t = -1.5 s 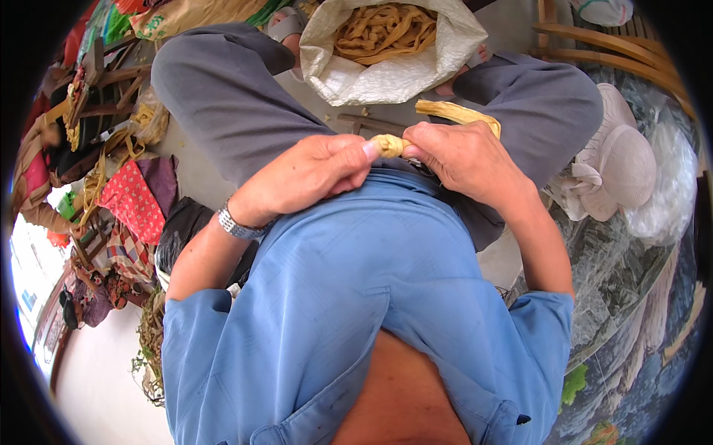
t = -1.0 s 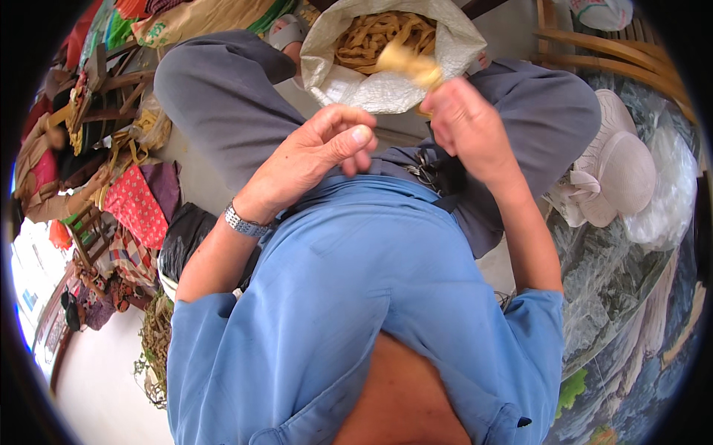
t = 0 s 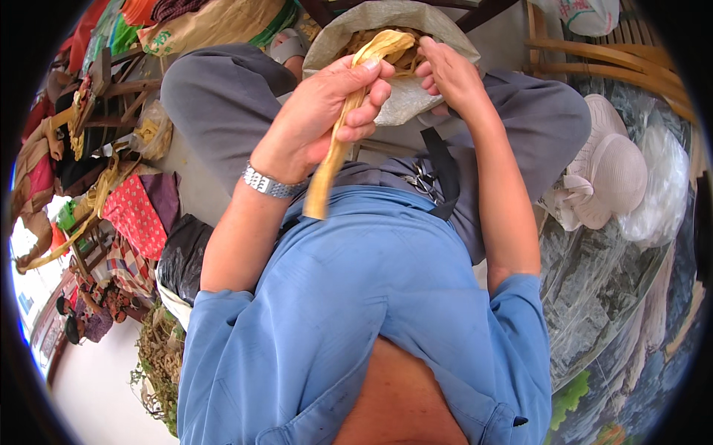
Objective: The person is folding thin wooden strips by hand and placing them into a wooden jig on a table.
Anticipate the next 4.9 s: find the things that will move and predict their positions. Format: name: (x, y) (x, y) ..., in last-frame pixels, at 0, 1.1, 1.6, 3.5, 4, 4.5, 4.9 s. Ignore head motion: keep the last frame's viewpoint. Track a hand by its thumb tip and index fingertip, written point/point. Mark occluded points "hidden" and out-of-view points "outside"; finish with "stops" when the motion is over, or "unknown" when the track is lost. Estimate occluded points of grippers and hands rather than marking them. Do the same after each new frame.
knotted pale yellow strip: (359, 83) (385, 148) (378, 157) (384, 120) (382, 127) (376, 135) (379, 138)
left hand: (372, 62)/(390, 75) (379, 157)/(378, 174) (393, 148)/(368, 165) (383, 134)/(394, 123) (381, 123)/(381, 118) (372, 127)/(388, 127) (368, 136)/(389, 125)
right hand: (418, 44)/(420, 56) (397, 165)/(393, 148) (390, 171)/(400, 159) (395, 123)/(387, 125) (376, 152)/(390, 124) (373, 158)/(387, 130) (379, 157)/(387, 136)

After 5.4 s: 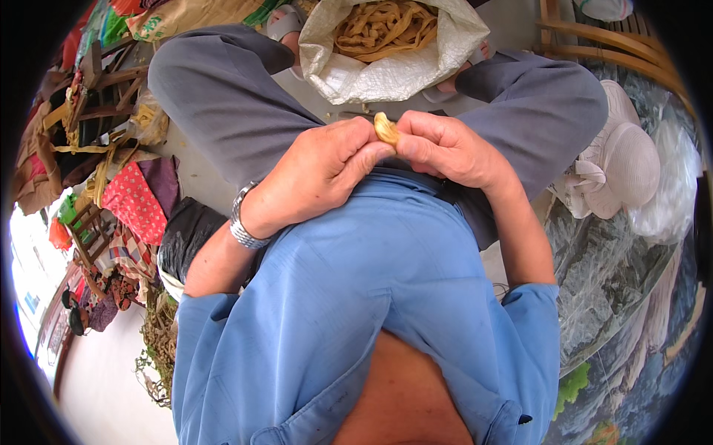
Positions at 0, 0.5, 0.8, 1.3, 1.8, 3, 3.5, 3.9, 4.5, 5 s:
knotted pale yellow strip: (385, 129) (391, 157) (383, 164) (381, 155) (366, 53) (391, 105) (385, 103) (417, 129) (412, 149) (402, 131)
left hand: (385, 150)/(376, 154) (350, 142)/(364, 184) (394, 182)/(392, 202) (373, 172)/(359, 188) (255, 40)/(272, 27) (373, 116)/(401, 101) (378, 123)/(380, 100) (380, 153)/(410, 127) (369, 173)/(376, 141) (393, 152)/(381, 136)
right hand: (400, 150)/(397, 151) (417, 163)/(415, 151) (414, 167)/(401, 157) (403, 166)/(415, 153) (438, 112)/(443, 117) (402, 117)/(395, 103) (393, 119)/(402, 102) (408, 134)/(403, 136) (442, 158)/(423, 142) (436, 133)/(430, 115)

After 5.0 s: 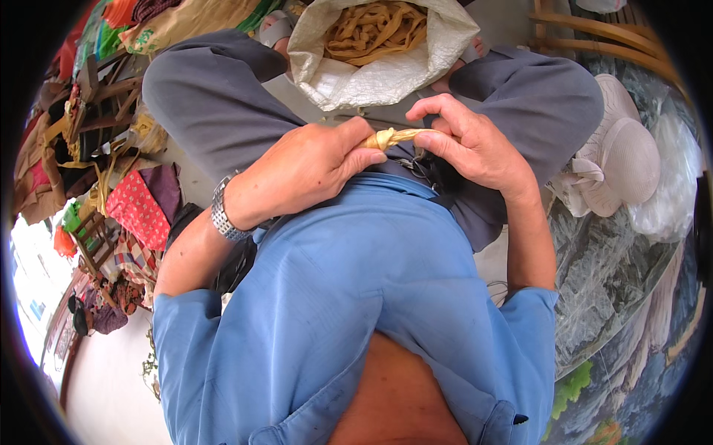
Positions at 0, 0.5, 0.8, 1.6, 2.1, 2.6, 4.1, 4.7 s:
knotted pale yellow strip: (388, 138) (387, 156) (386, 117) outside outside outside outside outside
left hand: (378, 160)/(367, 144) (367, 154)/(362, 145) (369, 131)/(382, 112) outside outside outside outside outside
right hand: (422, 138)/(416, 120) (392, 171)/(391, 136) (413, 127)/(407, 98) outside outside outside outside outside

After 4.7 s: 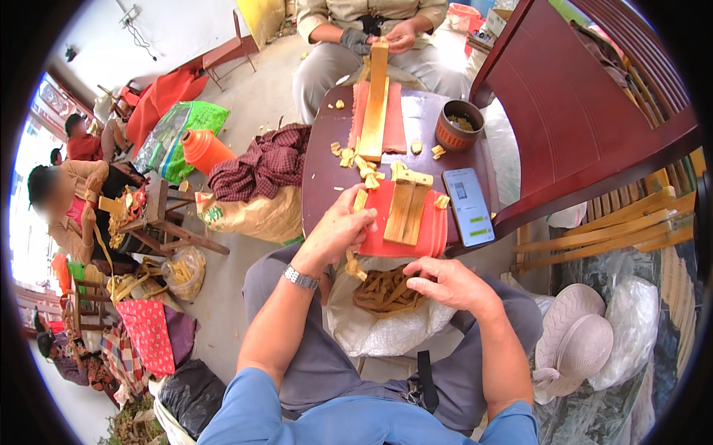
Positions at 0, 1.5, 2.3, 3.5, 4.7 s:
knotted pale yellow strip: (356, 228) (362, 239) (359, 305) (367, 326) (373, 303)
left hand: (375, 214)/(366, 189) (387, 223)/(383, 210) (376, 298)/(373, 301) (364, 311)/(377, 307) (371, 307)/(379, 302)
right hand: (412, 286)/(409, 273) (409, 284)/(408, 271) (366, 346)/(365, 349) (381, 345)/(368, 352) (384, 334)/(383, 315)

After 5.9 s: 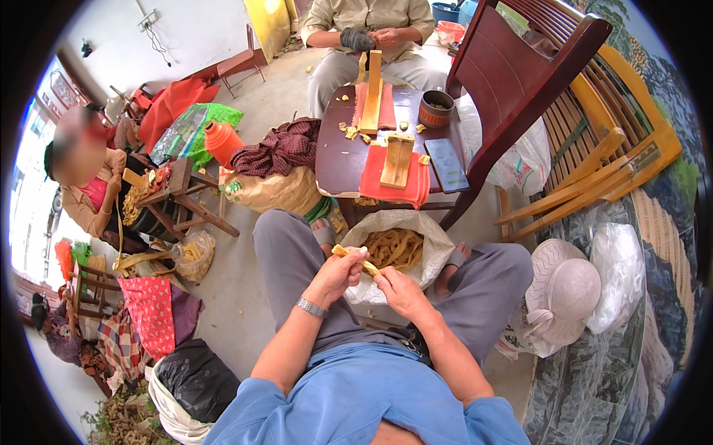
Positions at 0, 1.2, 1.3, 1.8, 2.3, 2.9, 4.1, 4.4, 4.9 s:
knotted pale yellow strip: (362, 263) (366, 268) (365, 268) (383, 227) (397, 166) (400, 169) (415, 165) (393, 182) (342, 171)
short yellow knotted strip piece: hidden hidden hidden hidden hidden (373, 165) (362, 153) (348, 159) (348, 159)
right hand: (378, 279)/(382, 279) (376, 286)/(385, 286) (376, 286)/(384, 286) (402, 240)/(406, 234) (418, 174)/(417, 165) (412, 174)/(413, 168) (422, 162)/(415, 162) (404, 176)/(393, 177) (392, 202)/(386, 201)

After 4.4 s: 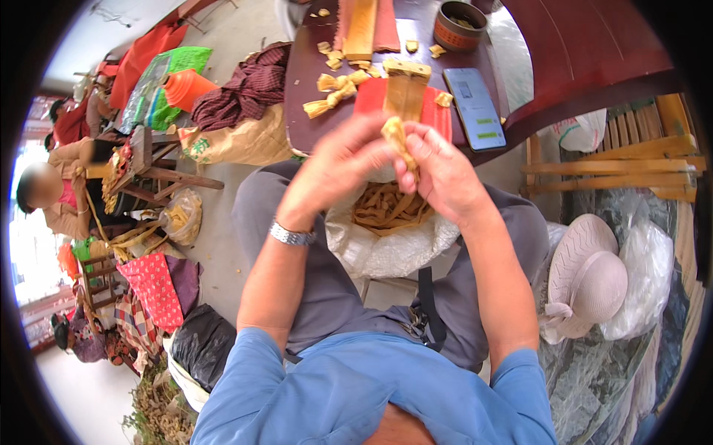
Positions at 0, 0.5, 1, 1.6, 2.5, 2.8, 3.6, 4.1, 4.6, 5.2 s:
knotted pale yellow strip: (398, 140) (321, 123) (270, 121) (211, 123) (380, 263) (382, 283) (387, 339) (335, 202) (374, 224) (351, 88)
left hand: (390, 143)/(390, 125) (312, 109)/(326, 110) (259, 112)/(267, 111) (202, 125)/(203, 120) (376, 269)/(381, 252) (377, 299)/(375, 288) (384, 340)/(377, 330) (315, 186)/(352, 179) (377, 234)/(375, 220) (342, 90)/(345, 70)
right hand: (415, 133)/(398, 129) (397, 173)/(387, 160) (390, 207)/(382, 201) (391, 221)/(387, 212) (383, 269)/(393, 266) (381, 289)/(391, 285) (392, 350)/(404, 348) (413, 293)/(424, 290) stops

